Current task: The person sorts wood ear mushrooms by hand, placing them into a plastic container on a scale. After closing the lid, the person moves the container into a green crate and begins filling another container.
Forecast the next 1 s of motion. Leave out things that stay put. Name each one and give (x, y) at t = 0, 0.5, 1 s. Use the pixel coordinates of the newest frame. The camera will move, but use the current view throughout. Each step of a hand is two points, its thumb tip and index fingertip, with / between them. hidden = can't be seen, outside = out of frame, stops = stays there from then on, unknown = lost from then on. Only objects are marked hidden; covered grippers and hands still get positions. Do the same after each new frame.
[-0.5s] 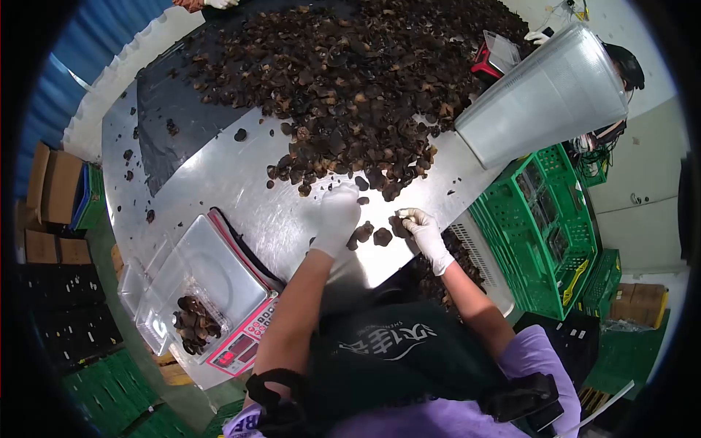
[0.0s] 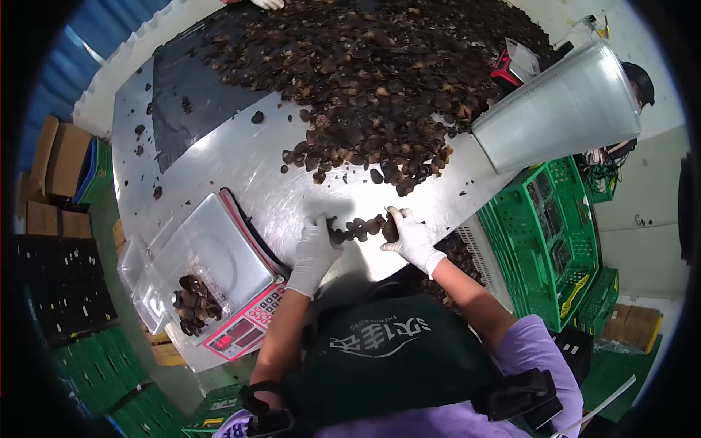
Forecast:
handful of dark wood ear mushrooms: (364, 229) (365, 225) (197, 302)
left hand: (340, 245)/(327, 215) (363, 234)/(352, 215) (216, 314)/(179, 292)
right hand: (384, 249)/(390, 208) (362, 243)/(362, 215) (213, 310)/(188, 289)

